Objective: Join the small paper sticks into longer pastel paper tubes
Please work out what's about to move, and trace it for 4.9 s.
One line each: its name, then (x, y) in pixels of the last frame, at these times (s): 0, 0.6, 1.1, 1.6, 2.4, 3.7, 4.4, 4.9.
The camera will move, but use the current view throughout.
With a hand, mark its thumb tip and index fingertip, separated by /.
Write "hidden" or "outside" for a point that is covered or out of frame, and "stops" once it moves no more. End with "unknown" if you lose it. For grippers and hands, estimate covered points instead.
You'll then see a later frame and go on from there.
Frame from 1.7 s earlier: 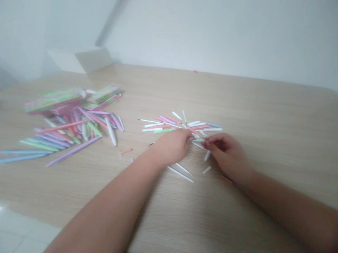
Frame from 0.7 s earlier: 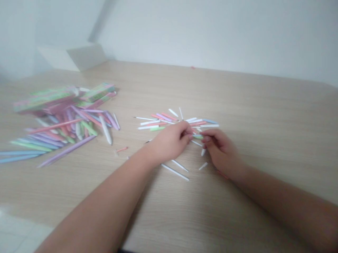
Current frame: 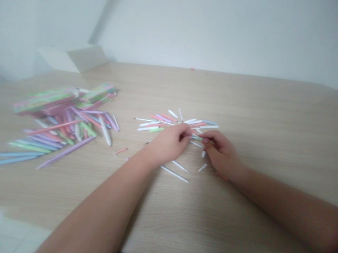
blue pen barrel tube: hidden hidden (223, 149) (221, 149) (221, 146) (213, 144) (218, 143) (212, 149)
left hand: (189, 137)/(189, 140) (199, 137)/(198, 135) (198, 134)/(198, 131) (197, 135)/(196, 131) (204, 136)/(200, 134) (201, 134)/(198, 133) (215, 146)/(218, 133) (210, 135)/(204, 128)
right hand: (204, 140)/(199, 136) (198, 142)/(201, 139) (224, 139)/(220, 137) (223, 151)/(219, 150) (224, 150)/(232, 153) (220, 150)/(226, 152) (219, 151)/(221, 151) (212, 163)/(209, 148)

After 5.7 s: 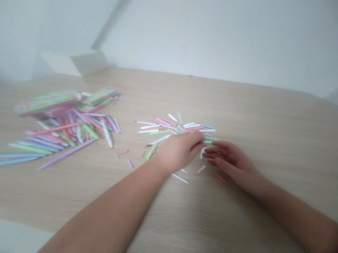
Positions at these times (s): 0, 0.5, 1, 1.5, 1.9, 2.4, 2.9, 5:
thin white pen refill stick: (180, 119) (180, 119) (180, 119) (180, 119) (178, 120) (187, 105) (205, 131) (153, 91)
left hand: (202, 145)/(202, 146) (202, 148)/(200, 149) (211, 159)/(211, 157) (221, 172)/(222, 162) (217, 168)/(218, 161) (208, 158)/(213, 153) (198, 144)/(201, 140) (150, 100)/(155, 103)
right hand: (217, 158)/(214, 145) (216, 158)/(213, 149) (218, 130)/(216, 125) (186, 118)/(189, 120) (178, 125)/(183, 123) (194, 112)/(188, 112) (211, 139)/(206, 138) unknown

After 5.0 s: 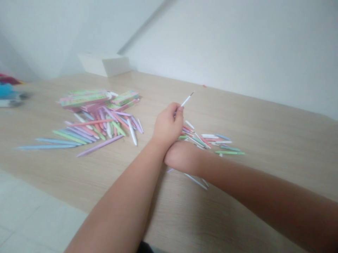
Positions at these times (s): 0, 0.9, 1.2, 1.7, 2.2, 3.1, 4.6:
thin white pen refill stick: (186, 100) (221, 153) (221, 152) (222, 154) (221, 157) (222, 156) (229, 160)
left hand: (182, 108)/(183, 111) (211, 151)/(214, 151) (209, 149)/(211, 149) (210, 152)/(212, 152) (213, 157)/(212, 155) (213, 164)/(217, 143) (229, 178)/(222, 156)

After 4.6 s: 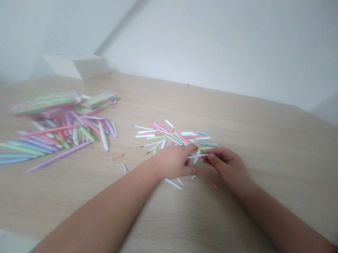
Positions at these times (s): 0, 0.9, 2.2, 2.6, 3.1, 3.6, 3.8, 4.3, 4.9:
blue pen barrel tube: hidden hidden hidden (185, 168) (186, 167) (175, 162) (172, 164) (170, 162) (172, 161)
thin white pen refill stick: (198, 156) (209, 160) (208, 159) (202, 159) (201, 160) (218, 146) (214, 148) (211, 155) (201, 238)
right hand: (207, 155)/(205, 153) (210, 158)/(208, 158) (211, 156)/(210, 156) (209, 153)/(208, 157) (207, 154)/(206, 157) (228, 140)/(229, 142) (225, 141)/(226, 144) (222, 146)/(221, 149) (195, 214)/(195, 220)

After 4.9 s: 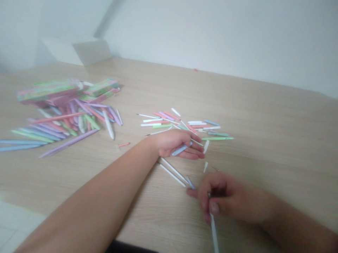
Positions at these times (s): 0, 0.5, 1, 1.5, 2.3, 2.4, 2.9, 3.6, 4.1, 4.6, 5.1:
blue pen barrel tube: (180, 150) (195, 143) (198, 154) (198, 154) (206, 156) (206, 154) hidden hidden hidden hidden hidden
thin white pen refill stick: (214, 231) (214, 153) (221, 146) (219, 147) (212, 155) (213, 153) hidden hidden hidden hidden hidden
blue tapered pen tube: (212, 123) (212, 123) (212, 123) (212, 123) (212, 123) (212, 123) (212, 123) (210, 121) (230, 147) (223, 151) (220, 157)
left hand: (192, 149)/(201, 143) (195, 155)/(213, 131) (201, 163)/(218, 132) (201, 162)/(220, 137) (207, 163)/(222, 146) (213, 160)/(223, 146) (208, 148)/(216, 142) (209, 147)/(205, 155) (202, 147)/(195, 153) (203, 152)/(196, 156) (211, 153)/(217, 148)
right hand: (208, 206)/(207, 212) (235, 144)/(233, 146) (239, 140)/(239, 139) (239, 142)/(237, 141) (214, 156)/(210, 153) (213, 157)/(210, 149) (219, 126)/(217, 121) (209, 123)/(209, 124) (229, 148)/(226, 144) (219, 155)/(218, 151) (213, 159)/(208, 155)

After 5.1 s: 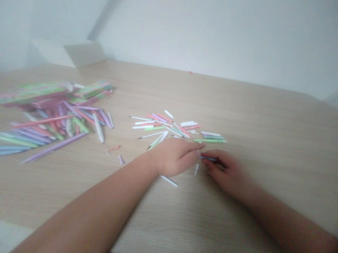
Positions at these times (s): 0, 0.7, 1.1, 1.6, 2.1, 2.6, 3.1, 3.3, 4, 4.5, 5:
blue pen barrel tube: hidden hidden hidden hidden (194, 154) (192, 148) (192, 148) (194, 150) (194, 151) (192, 150) (192, 135)
blue tapered pen tube: (210, 158) (212, 163) (209, 160) (205, 157) (201, 154) (210, 149) (212, 151) (210, 153) (208, 154) (210, 154) (209, 148)
left hand: (200, 155)/(207, 149) (206, 151)/(205, 138) (210, 154)/(204, 137) (212, 157)/(205, 137) (193, 161)/(205, 146) (197, 152)/(195, 153) (198, 154)/(196, 154) (200, 155)/(197, 156) (200, 156)/(197, 156) (200, 154)/(197, 155) (199, 133)/(198, 134)
right hand: (204, 161)/(199, 157) (201, 161)/(195, 157) (199, 162)/(193, 161) (203, 165)/(198, 164) (209, 151)/(210, 162) (213, 151)/(211, 147) (214, 155)/(213, 149) (216, 155)/(218, 167) (214, 155)/(216, 165) (213, 158)/(210, 153) (212, 153)/(211, 160)

